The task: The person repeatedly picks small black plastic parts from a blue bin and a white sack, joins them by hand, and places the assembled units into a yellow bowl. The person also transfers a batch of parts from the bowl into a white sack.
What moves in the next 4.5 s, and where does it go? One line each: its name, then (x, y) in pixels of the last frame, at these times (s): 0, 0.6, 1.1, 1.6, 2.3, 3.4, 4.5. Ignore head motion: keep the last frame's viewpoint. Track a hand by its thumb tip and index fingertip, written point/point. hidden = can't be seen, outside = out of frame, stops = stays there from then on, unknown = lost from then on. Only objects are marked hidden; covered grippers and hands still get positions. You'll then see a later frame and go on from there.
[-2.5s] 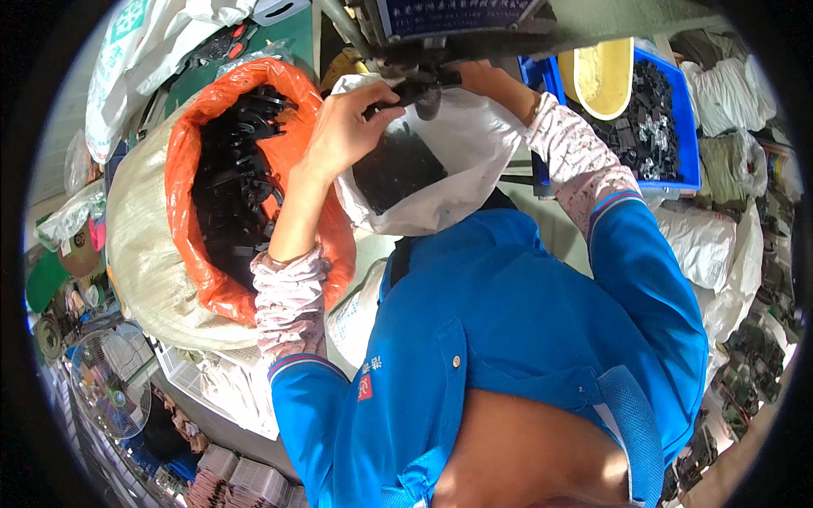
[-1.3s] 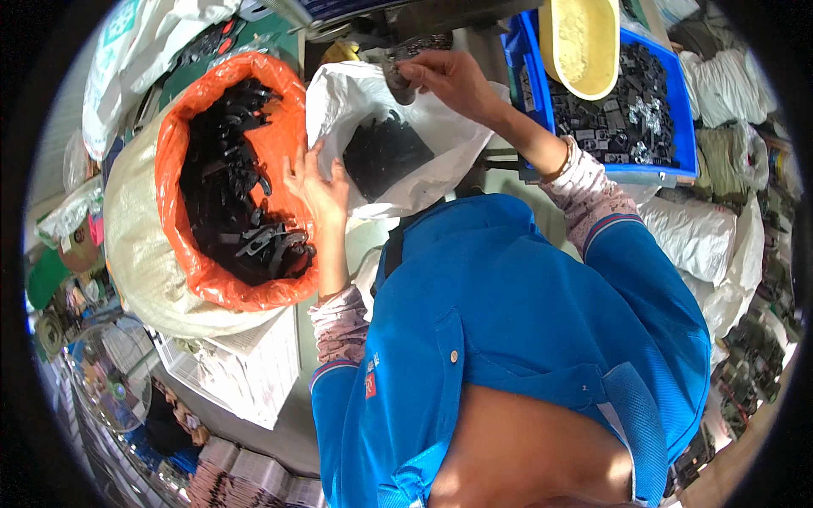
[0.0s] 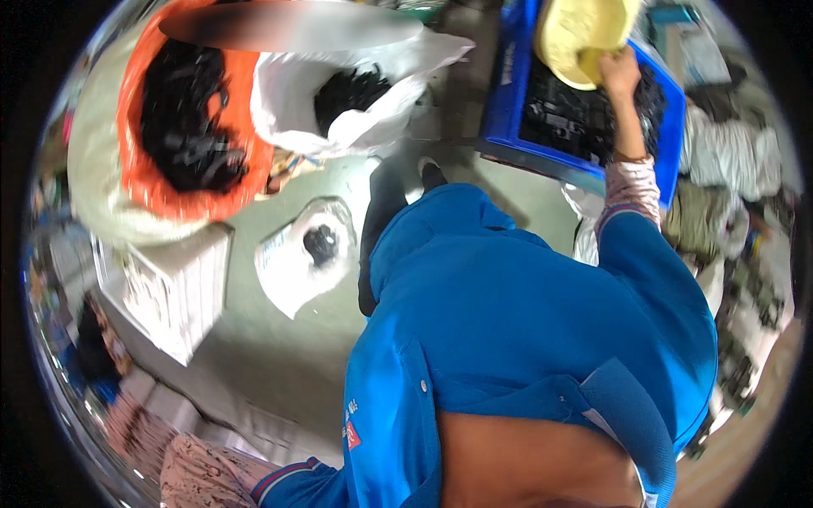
yellow plastic bowl: (584, 38) (376, 234) (275, 313) (329, 317) (336, 246) (328, 239) hidden
left hand: (179, 332)/(137, 331) (281, 422)/(259, 426) (294, 363)/(277, 361) (333, 321)/(324, 308) (292, 263)/(287, 263) (265, 284)/(262, 291) (275, 256)/(279, 256)
right hand: (600, 48)/(615, 49) (427, 225)/(426, 216) (311, 292)/(312, 281) (344, 281)/(328, 272) (335, 225)/(340, 221) (318, 228)/(312, 219) (323, 226)/(312, 222)

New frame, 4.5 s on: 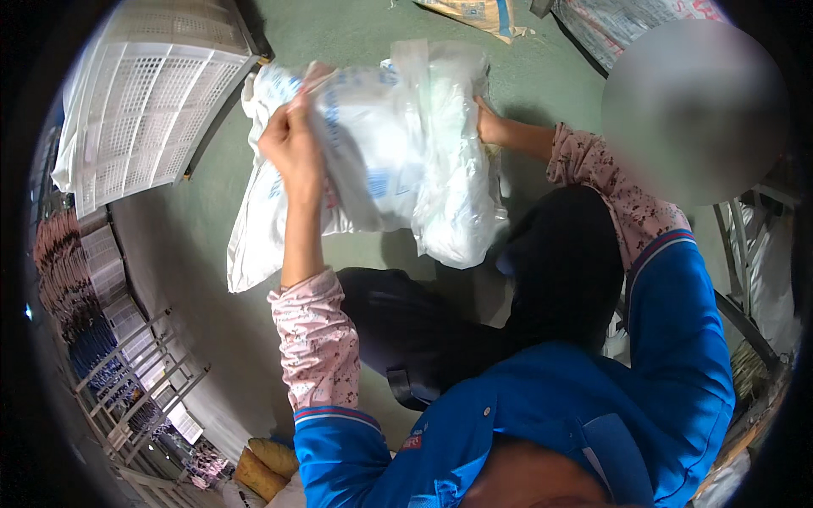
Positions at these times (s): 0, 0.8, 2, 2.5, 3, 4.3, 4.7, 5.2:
yellow plastic bowl: hidden hidden (414, 153) (417, 143) (431, 141) outside hidden hidden
white woven sack with blue print and plastic liner: (368, 159) (355, 172) (327, 200) (313, 212) (289, 211) stops
left hand: (299, 100)/(312, 111) (195, 223)/(208, 224) (299, 177)/(289, 136) (303, 172)/(298, 134) (324, 149)/(320, 113) outside/(503, 392) unknown
right hand: (443, 130)/(427, 109) (434, 137)/(422, 121) (412, 138)/(398, 119) (428, 121)/(404, 110) (460, 120)/(427, 103) unknown

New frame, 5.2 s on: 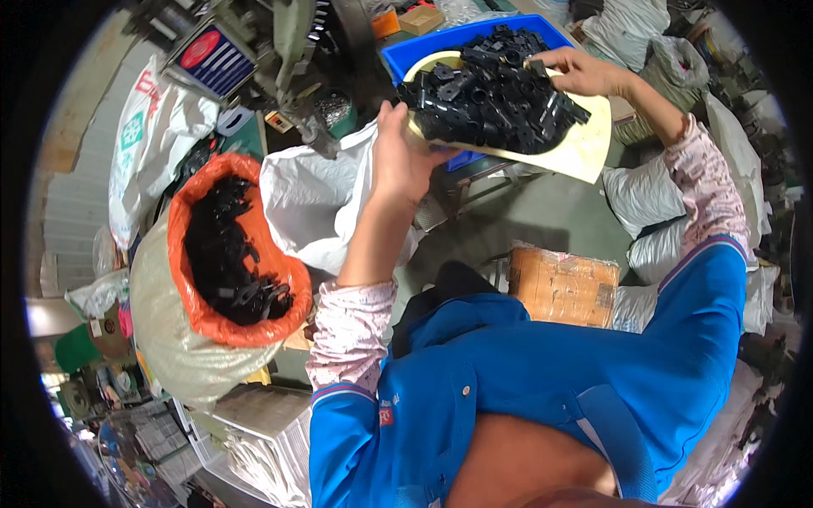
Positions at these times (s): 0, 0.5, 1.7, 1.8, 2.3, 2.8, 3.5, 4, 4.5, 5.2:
yellow plastic bowl: (504, 112) (467, 61) (465, 72) (465, 73) (462, 69) (467, 65) (466, 69) (453, 62) (417, 77) (411, 88)
left hand: (400, 102)/(414, 97) (397, 67)/(406, 69) (411, 61)/(405, 56) (411, 63)/(403, 56) (417, 65)/(412, 60) (423, 68)/(412, 62) (423, 80)/(412, 76) (414, 82)/(410, 81) (407, 102)/(399, 101) (392, 115)/(391, 123)
right hand: (556, 84)/(522, 74) (487, 28)/(469, 32) (460, 38)/(449, 42) (461, 38)/(449, 43) (446, 41)/(436, 47) (448, 43)/(437, 45) (443, 25)/(440, 29) (437, 15)/(437, 15) (380, 31)/(378, 33) (385, 62)/(376, 59)

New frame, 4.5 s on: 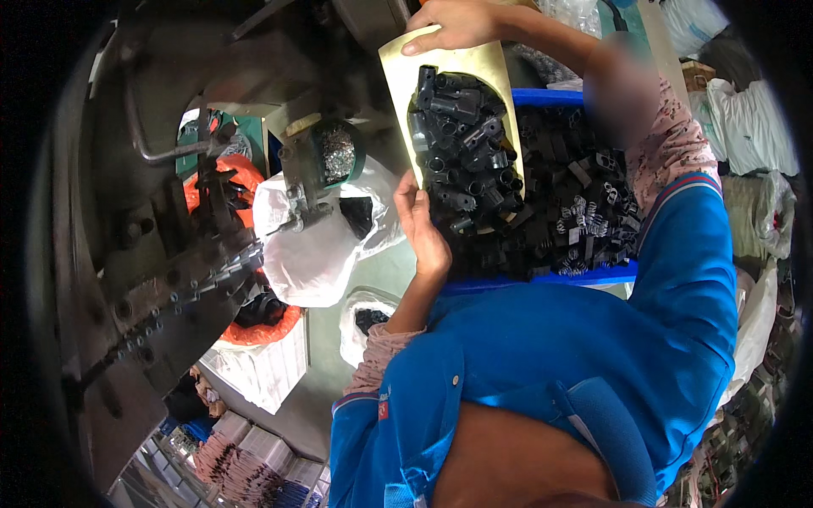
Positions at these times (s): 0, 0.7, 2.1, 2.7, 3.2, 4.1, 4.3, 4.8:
yellow plastic bowl: (455, 127) (444, 131) (458, 121) (461, 142) (454, 173) stops
left hand: (419, 192)/(414, 172) (392, 214)/(397, 197) (395, 180)/(409, 164) (419, 183)/(422, 168) (429, 197)/(420, 173) (355, 259)/(338, 237) (378, 280)/(384, 273) (273, 280)/(272, 271)
right hand: (418, 36)/(419, 29) (437, 35)/(426, 26) (465, 233)/(456, 208) (487, 132)/(476, 109) (480, 263)/(477, 251) (361, 212)/(357, 201) (354, 152)/(354, 147) (370, 187)/(372, 180)

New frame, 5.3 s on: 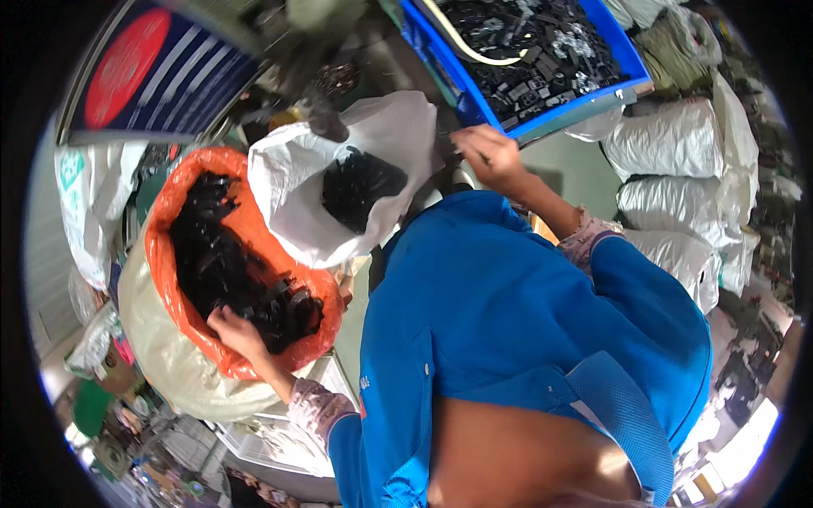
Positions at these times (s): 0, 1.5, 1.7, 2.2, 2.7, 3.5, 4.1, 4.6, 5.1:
blue plastic bin of small black parts: (527, 53) (527, 53) (527, 53) (524, 58) (523, 70) (528, 61) stops
curved black plastic strap: hidden (488, 105) (479, 107) (492, 142) (489, 166) (413, 165) (357, 204) (357, 195) (415, 219)
small black plastic buckle: hidden (558, 81) (576, 84) (555, 125) (553, 141) (435, 152) (387, 182) (381, 156) (390, 136)
left hand: (224, 307)/(218, 307) (508, 109)/(496, 95) (502, 111)/(491, 97) (504, 153)/(503, 130) (501, 175)/(502, 153) (441, 161)/(421, 146) (374, 182)/(349, 178) (371, 178)/(372, 177) (388, 191)/(378, 166)
right hand: (462, 148)/(455, 141) (551, 81)/(552, 78) (563, 80)/(563, 79) (545, 129)/(538, 110) (541, 144)/(537, 131) (448, 154)/(439, 150) (396, 197)/(382, 173) (395, 148)/(379, 145) (399, 118)/(383, 119)

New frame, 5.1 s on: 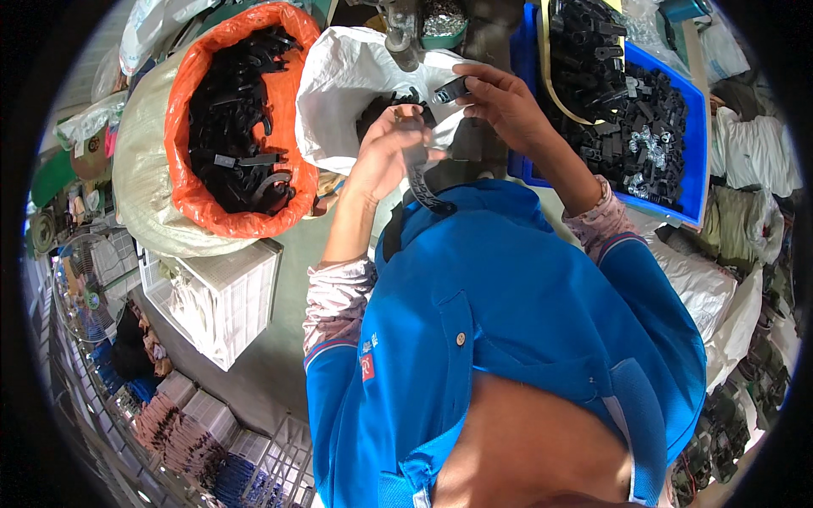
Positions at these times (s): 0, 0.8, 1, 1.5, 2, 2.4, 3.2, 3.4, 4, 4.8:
curved black plastic strap: (420, 171) (432, 164) (434, 165) (438, 163) (465, 130) (476, 120) (431, 92) (408, 95) (379, 60) (375, 44)
small black plastic buckle: (451, 90) (460, 101) (462, 102) (457, 114) (491, 104) (504, 103) (448, 84) (424, 85) (393, 53) (398, 36)
black plastic tubular bracket: hidden hidden hidden hidden hidden (612, 37) (482, 79) (458, 77) (420, 51) (423, 34)
left hand: (415, 131)/(423, 107) (449, 142)/(452, 116) (451, 142)/(454, 118) (456, 136)/(458, 116) (483, 134)/(473, 117) (492, 118)/(478, 117) (438, 112)/(421, 111) (417, 113)/(402, 105) (376, 76)/(358, 73) (373, 54)/(364, 42)
right hand: (470, 81)/(456, 74) (472, 87)/(467, 83) (472, 93)/(467, 87) (466, 104)/(462, 99) (497, 110)/(500, 112) (617, 45)/(618, 29) (492, 87)/(482, 69) (465, 82)/(451, 64) (420, 58)/(412, 41) (443, 19)/(439, 18)

